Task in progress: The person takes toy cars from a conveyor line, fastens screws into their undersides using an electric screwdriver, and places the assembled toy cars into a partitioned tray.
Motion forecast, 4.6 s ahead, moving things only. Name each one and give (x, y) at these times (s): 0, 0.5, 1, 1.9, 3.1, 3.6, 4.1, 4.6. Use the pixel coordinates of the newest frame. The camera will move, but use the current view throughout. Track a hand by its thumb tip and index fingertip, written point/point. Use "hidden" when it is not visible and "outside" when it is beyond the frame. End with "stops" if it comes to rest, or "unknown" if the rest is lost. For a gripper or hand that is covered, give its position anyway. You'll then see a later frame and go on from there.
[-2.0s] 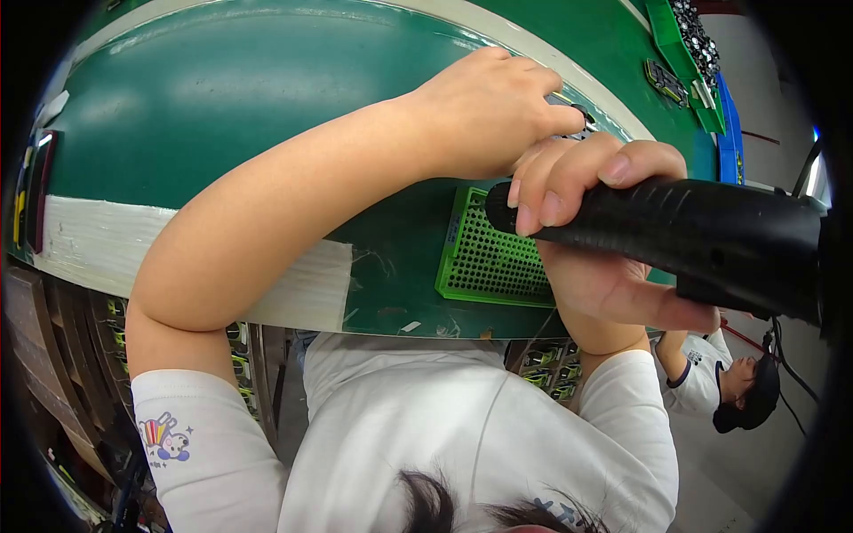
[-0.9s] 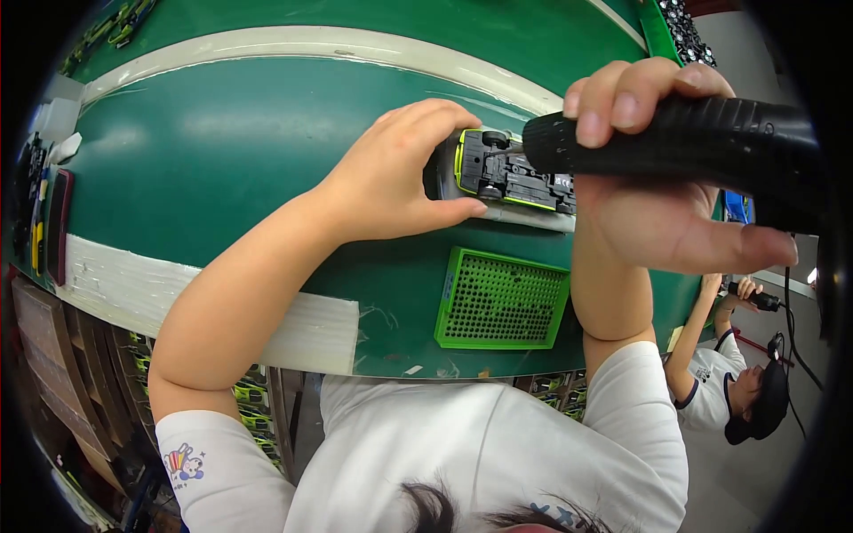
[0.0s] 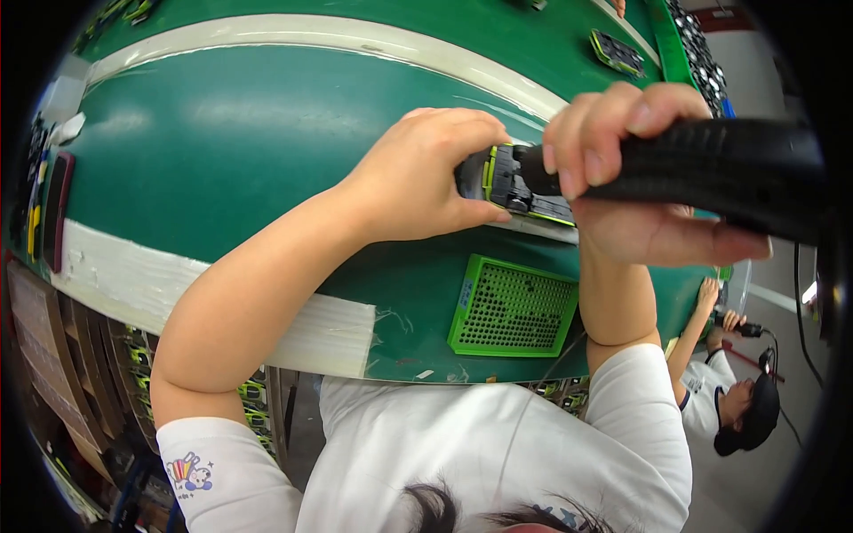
black electric screwdriver: (680, 167) (691, 179) (709, 187) (736, 199) hidden hidden hidden (777, 183)
green and black toy car: (530, 187) (544, 171) (158, 211) (167, 287) (252, 466) (242, 456) hidden hidden
left hand: (497, 210)/(504, 146) (507, 199)/(505, 125) (193, 230)/(155, 186) (177, 294)/(148, 252) (245, 457)/(227, 468) (243, 451)/(237, 462) (70, 375)/(85, 361) (76, 363)/(78, 357)
right hand: (759, 294)/(664, 119) (735, 228)/(697, 123) unknown

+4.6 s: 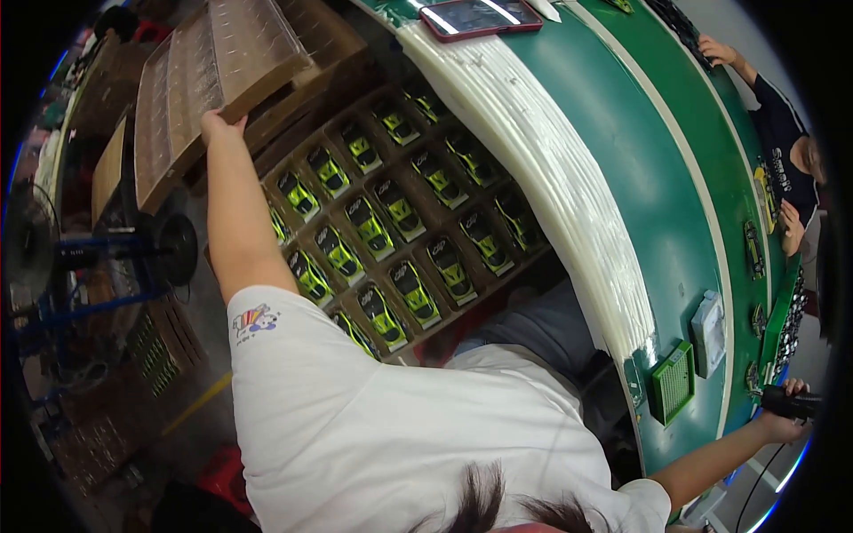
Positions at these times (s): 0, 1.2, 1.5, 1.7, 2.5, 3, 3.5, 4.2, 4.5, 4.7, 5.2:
black electric screwdriver: (789, 402) (772, 412) (776, 443) (774, 448) (777, 428) (765, 428) (746, 431) (730, 418) (727, 420) (726, 420) (741, 417)
brown partitioned tray: (213, 87) (367, 257) (558, 340) stops
green and black toy car: (753, 249) (753, 249) (753, 249) (753, 249) (757, 284) (717, 343) stops
left hand: (216, 111)/(220, 112) (240, 322)/(243, 323) (197, 263)/(187, 256) (657, 123)/(677, 109) (742, 281)/(755, 271) (697, 340)/(717, 332) (701, 343)/(718, 335) (712, 347)/(719, 341) stops

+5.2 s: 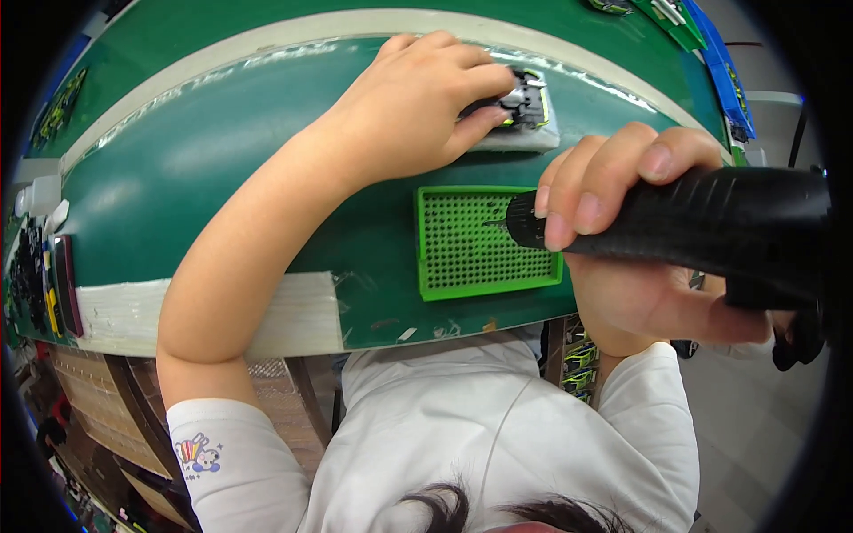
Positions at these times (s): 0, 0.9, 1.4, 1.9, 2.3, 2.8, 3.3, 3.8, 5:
black electric screwdriver: (680, 220) (681, 59) (673, 54) (683, 74) (643, 227) (618, 215) (630, 219) (667, 195) outside
green and black toy car: (504, 100) (496, 103) (495, 103) (500, 103) (507, 106) (513, 110) (499, 104) (460, 96) (446, 108)
left hand: (489, 116)/(495, 89) (468, 131)/(479, 102) (468, 134)/(479, 105) (484, 127)/(493, 98) (490, 118)/(492, 93) (503, 118)/(509, 95) (497, 109)/(499, 78) (358, 64)/(366, 48) (425, 147)/(405, 74)
right hand: (749, 380)/(672, 156) (787, 217)/(656, 10) (786, 192)/(636, 13) (780, 247)/(665, 36) (735, 378)/(624, 152) (707, 363)/(577, 152) (704, 365)/(545, 163) (740, 354)/(604, 126) (786, 159)/outside

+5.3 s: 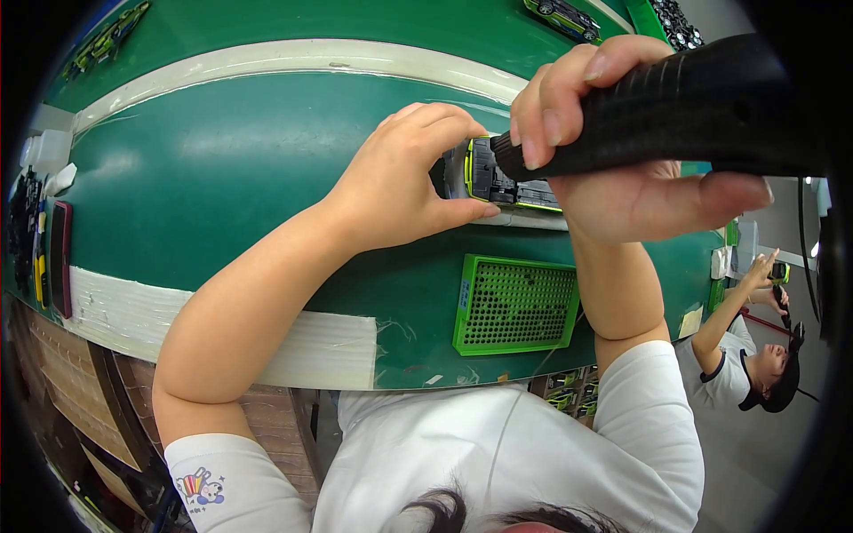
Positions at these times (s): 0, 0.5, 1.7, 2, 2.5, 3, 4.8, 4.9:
black electric screwdriver: (653, 117) (682, 81) (775, 213) (781, 220) (776, 301) (724, 266) (774, 238) (773, 238)
green and black toy car: (516, 183) (507, 177) (378, 27) (269, 132) (481, 389) (114, 411) hidden hidden
green and black toy car: (561, 19) (561, 19) (561, 19) (561, 19) (561, 19) (561, 19) (589, 38) (594, 38)
left hand: (475, 205)/(484, 133) (473, 201)/(471, 132) (362, 39)/(335, 4) (261, 158)/(235, 104) (270, 365)/(391, 197) (103, 407)/(102, 400) (575, 46)/(584, 24) (581, 48)/(588, 26)
right hand: (773, 274)/(606, 71) (743, 194)/(544, 49) (815, 263)/(787, 176) unknown

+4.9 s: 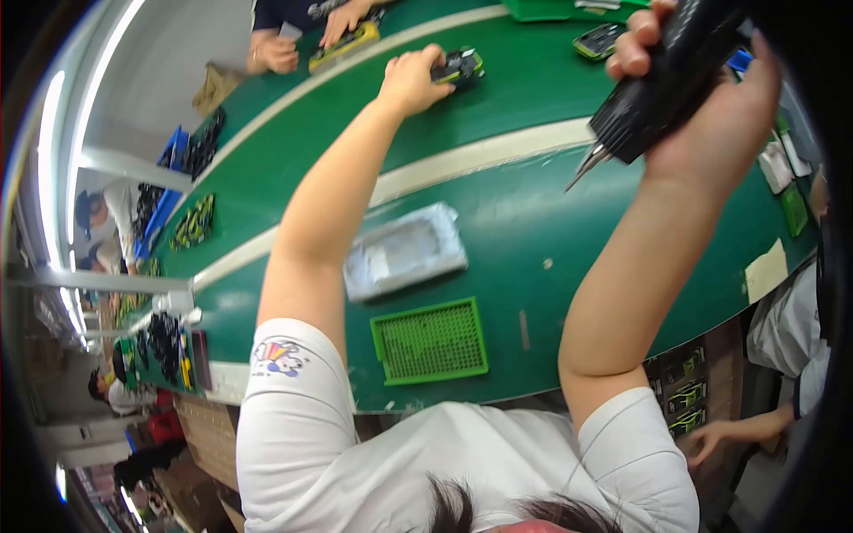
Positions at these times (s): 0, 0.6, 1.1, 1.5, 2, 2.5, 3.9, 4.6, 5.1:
black electric screwdriver: (666, 77) (510, 121) (411, 297) (378, 339) (376, 349) (371, 349) (392, 192) (386, 199) (372, 353)
green and black toy car: (453, 68) (399, 251) (409, 244) (417, 240) (414, 242) (417, 245) hidden (402, 248) (413, 245)
left hand: (448, 88)/(437, 65) (393, 277)/(383, 250) (406, 265)/(393, 239) (407, 257)/(397, 235) (407, 260)/(399, 236) (410, 265)/(402, 241) unknown

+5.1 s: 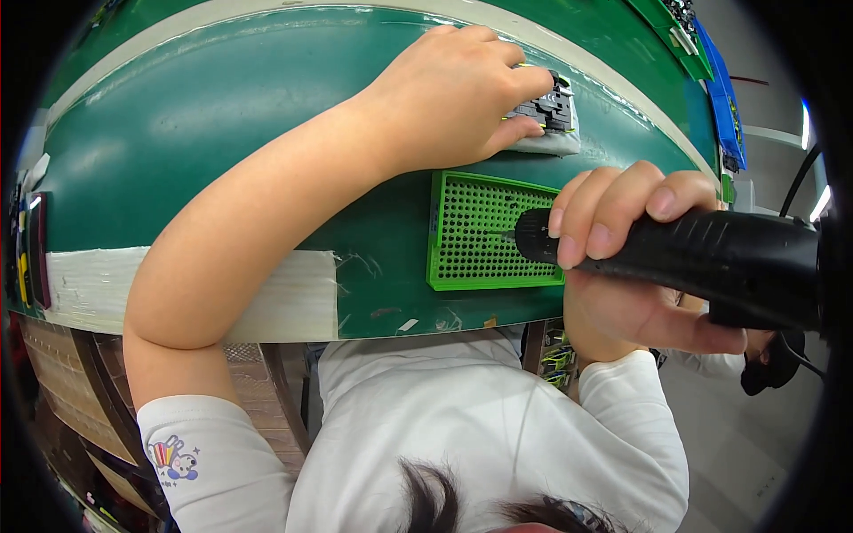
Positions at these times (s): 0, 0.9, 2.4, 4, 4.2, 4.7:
black electric screwdriver: (680, 256) (680, 260) outside hidden (733, 64) (776, 107)
green and black toy car: (536, 104) (524, 104) (488, 112) (196, 87) (234, 14) (114, 284)
left hand: (522, 125)/(525, 89) (548, 90)/(541, 51) (447, 146)/(446, 73) (254, 39)/(219, 23) (262, 32)/(236, 17) (143, 307)/(101, 272)
right hand: (739, 375)/(670, 193) (708, 388)/(632, 201) (796, 178)/outside unknown

